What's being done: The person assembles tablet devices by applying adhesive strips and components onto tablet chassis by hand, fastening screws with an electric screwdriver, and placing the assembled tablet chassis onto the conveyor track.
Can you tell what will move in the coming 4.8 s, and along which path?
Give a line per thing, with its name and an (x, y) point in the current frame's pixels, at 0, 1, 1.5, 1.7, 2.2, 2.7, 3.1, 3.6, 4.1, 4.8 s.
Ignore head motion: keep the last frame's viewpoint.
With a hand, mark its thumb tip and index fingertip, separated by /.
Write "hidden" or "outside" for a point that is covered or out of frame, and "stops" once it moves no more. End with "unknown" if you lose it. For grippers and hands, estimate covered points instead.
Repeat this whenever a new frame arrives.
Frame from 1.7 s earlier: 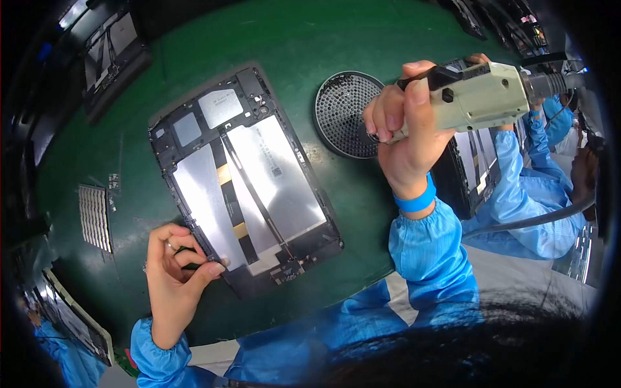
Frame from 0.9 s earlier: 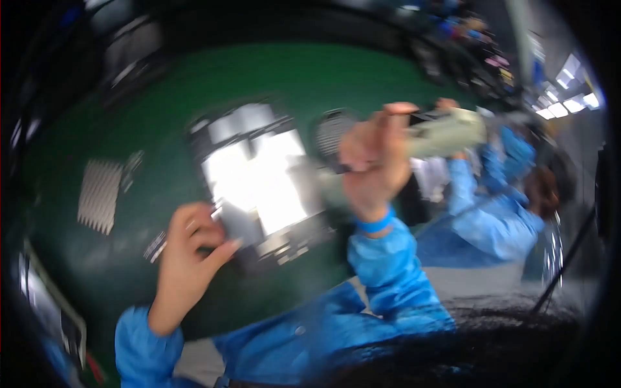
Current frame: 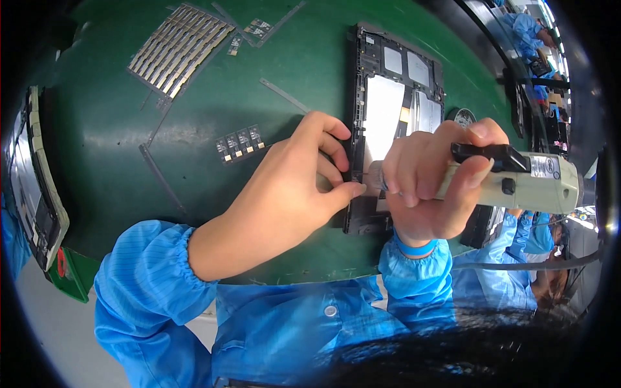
pale green electric screwdriver: (505, 181) (517, 202) (519, 206) (520, 207) (515, 198) (488, 182) (498, 184) (499, 185) (544, 197) (536, 178)
left hand: (352, 192)/(344, 138) (360, 193)/(366, 179) (356, 191)/(363, 178) (356, 192)/(363, 178) (351, 190)/(342, 156) (351, 190)/(341, 153) (352, 187)/(337, 154) (358, 181)/(344, 149) (344, 188)/(329, 152) (328, 192)/(314, 148)
right hand: (468, 160)/(456, 119) (542, 223)/(536, 168) (541, 231)/(537, 172) (537, 235)/(537, 173) (528, 198)/(514, 129) (482, 176)/(464, 124) (471, 160)/(452, 113) (440, 162)/(433, 122) (534, 178)/(526, 150) unknown

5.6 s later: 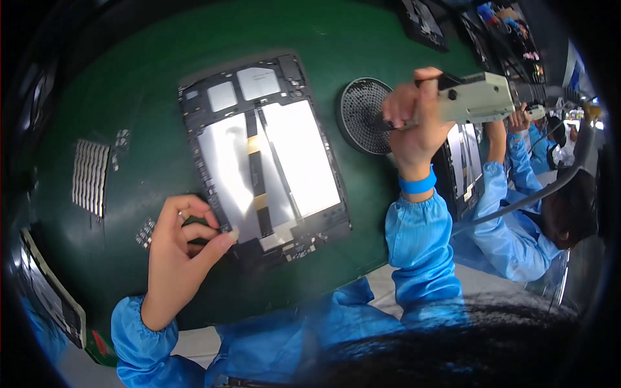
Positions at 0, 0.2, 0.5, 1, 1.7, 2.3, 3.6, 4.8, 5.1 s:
pale green electric screwdriver: (461, 101) (476, 135) (309, 264) (243, 283) (225, 287) (522, 134) (476, 119) (490, 163) (479, 155)
black and silver tablet chassis: (264, 163) (264, 163) (264, 163) (264, 163) (264, 163) (260, 121) hidden (110, 52) (110, 52)
black and silver tablet chassis: (423, 21) (423, 21) (423, 21) (423, 21) (423, 21) (423, 21) (396, 29) (301, 183) (301, 183)
clear strip of small black components: (146, 233) (146, 233) (146, 233) (146, 233) (146, 233) (146, 233) hidden (152, 237) (161, 234)
left hand: (227, 238)/(206, 210) (223, 226)/(207, 206) (232, 226)/(216, 206) (230, 228)/(213, 205) (229, 229)/(214, 202) (268, 211)/(274, 175) outside (161, 240)/(136, 223) (183, 238)/(169, 227)
right hand: (422, 84)/(413, 78) (477, 111)/(448, 83) (322, 251)/(242, 191) (249, 277)/(203, 217) (199, 286)/(212, 227) (526, 121)/(485, 64) (443, 98)/(443, 87) (485, 136)/(448, 98) (474, 123)/(440, 92)

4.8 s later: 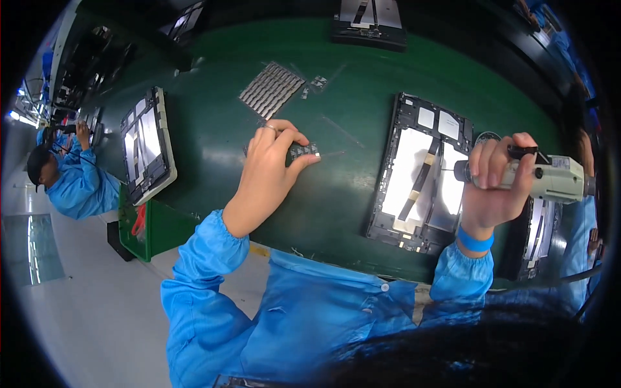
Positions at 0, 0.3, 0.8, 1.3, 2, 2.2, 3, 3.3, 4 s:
pale green electric screwdriver: (536, 177) (532, 175) (525, 168) (525, 172) (448, 172) (431, 165) (451, 183) (445, 165) (558, 182)
clear strip of small black components: (304, 151) (312, 154) (314, 145) (316, 135) stops
small black component with gold tab: hidden (325, 155) (339, 159) (387, 199) (387, 202) (388, 202) hidden hidden (371, 204)
left hand: (307, 158)/(300, 135) (326, 166)/(321, 153) (332, 156)/(331, 152) (379, 199)/(384, 190) (380, 207)/(375, 185) (378, 208)/(376, 185) (385, 208)/(379, 183) (372, 204)/(374, 183) (367, 206)/(363, 183)
right hand: (535, 160)/(518, 132) (532, 156)/(516, 130) (515, 149)/(498, 126) (533, 160)/(510, 129) (451, 162)/(425, 137) (427, 160)/(408, 141) (392, 175)/(404, 164) (369, 186)/(380, 168) (544, 155)/(542, 150)

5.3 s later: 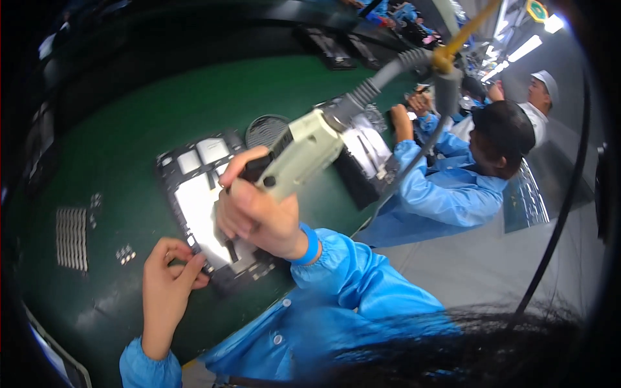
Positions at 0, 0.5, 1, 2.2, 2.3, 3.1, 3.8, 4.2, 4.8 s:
pale green electric screwdriver: (289, 163) (233, 234) (210, 248) (213, 244) (216, 244) (207, 208) (366, 109) (352, 114) (357, 111)
black and silver tablet chassis: (219, 209) (219, 209) (219, 209) (219, 209) (219, 209) (197, 211) hidden hidden hidden
black and silver tablet chassis: (328, 48) (328, 48) (328, 48) (328, 48) (328, 48) (328, 48) (328, 48) (328, 48) (276, 67)
left hand: (200, 256)/(189, 252) (200, 258)/(190, 256) (198, 258)/(189, 255) (199, 258)/(191, 253) (200, 257)/(193, 252) (220, 286)/(185, 257) (138, 86)/(115, 78) (291, 84)/(275, 57) (249, 47)/(256, 51)
right hand: (237, 184)/(226, 174) (217, 249)/(206, 229) (204, 265)/(195, 235) (189, 273)/(196, 262) (189, 278)/(199, 268) (187, 258)/(182, 226) (344, 105)/(334, 97) (341, 107)/(331, 98) (354, 107)/(344, 91)

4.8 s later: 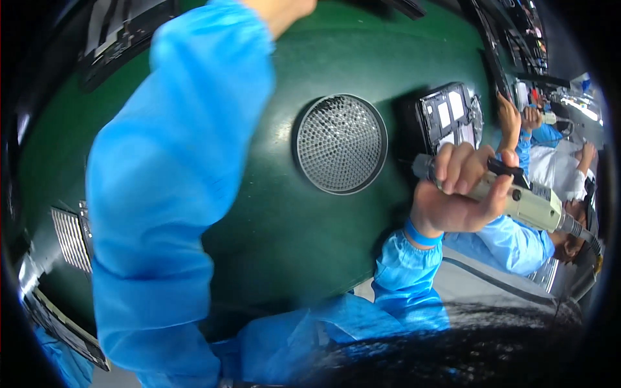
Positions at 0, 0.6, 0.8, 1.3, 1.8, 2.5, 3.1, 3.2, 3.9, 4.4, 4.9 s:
pale green electric screwdriver: (509, 197) (493, 168) (490, 166) (503, 176) (412, 332) (310, 356) (286, 365) (281, 366) (219, 362) (209, 356) (325, 385)
black and silver tablet chassis: (393, 6) (192, 165) (224, 193) (235, 192) stops
small black component with gold tab: hidden hidden hidden hidden (140, 276) (204, 271) (204, 270) (203, 271) (199, 268) (199, 266) hidden
left hand: outside (157, 295)/(128, 245) (195, 298)/(168, 251) (146, 271)/(118, 252) (140, 262)/(129, 264) (199, 262)/(196, 250) (201, 262)/(198, 251) (203, 263)/(198, 253) (205, 265)/(190, 247) (202, 264)/(190, 244) (206, 263)/(182, 241)
right hand: (509, 185)/(510, 146) (465, 141)/(464, 114) (455, 136)/(458, 114) (503, 158)/(489, 127) (441, 324)/(390, 308) (318, 350)/(217, 312) (306, 366)/(198, 323) (299, 368)/(193, 324) (203, 351)/(154, 297) (180, 342)/(152, 283) (314, 379)/(247, 321)

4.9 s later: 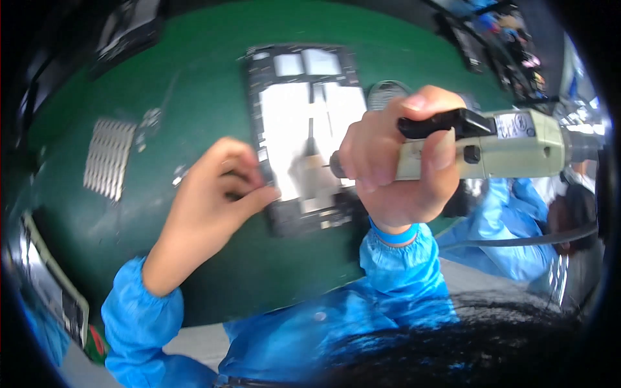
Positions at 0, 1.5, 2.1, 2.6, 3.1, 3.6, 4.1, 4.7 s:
pale green electric screwdriver: (471, 147) (488, 131) (497, 132) (390, 151) (377, 145) (359, 145) (364, 125) (462, 123)
left hand: (272, 196)/(255, 167) (256, 203)/(241, 163) (263, 199)/(247, 161) (277, 196)/(258, 158) (275, 199)/(259, 159) (275, 199)/(259, 159) (271, 192)/(257, 155) (270, 195)/(252, 160)
right hand: (462, 142)/(411, 97) (474, 112)/(463, 100) (490, 112)/(473, 96) (348, 143)/(330, 102) (327, 139)/(316, 108) (335, 132)/(297, 93) (257, 150)/(268, 140) (400, 120)/(391, 90)

